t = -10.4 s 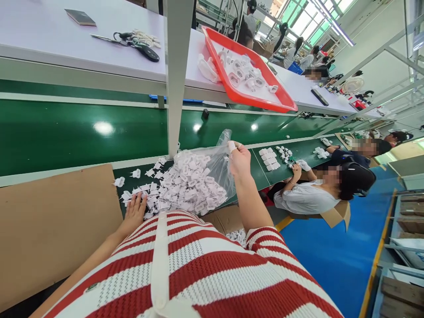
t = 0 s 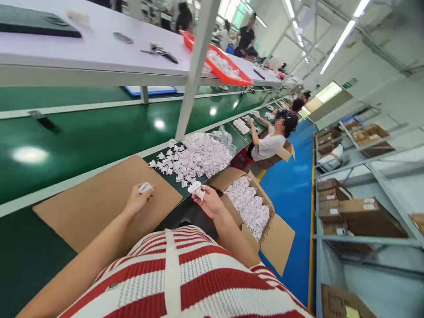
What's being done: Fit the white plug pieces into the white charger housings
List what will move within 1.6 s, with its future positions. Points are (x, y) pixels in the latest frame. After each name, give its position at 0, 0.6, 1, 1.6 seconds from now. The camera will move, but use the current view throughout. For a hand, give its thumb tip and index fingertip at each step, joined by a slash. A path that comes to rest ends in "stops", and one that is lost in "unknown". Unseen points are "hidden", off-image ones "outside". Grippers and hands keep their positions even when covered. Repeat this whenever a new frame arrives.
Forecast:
white charger housing: (145, 188) (137, 196) (133, 207) (128, 208)
handful of white plug pieces: (196, 189) (159, 181) (144, 189) (132, 200)
left hand: (154, 188)/(151, 186) (146, 193)/(139, 192) (140, 203)/(136, 201) (133, 206)/(130, 202)
right hand: (194, 189)/(194, 186) (159, 184)/(157, 179) (142, 189)/(143, 187) (138, 198)/(135, 202)

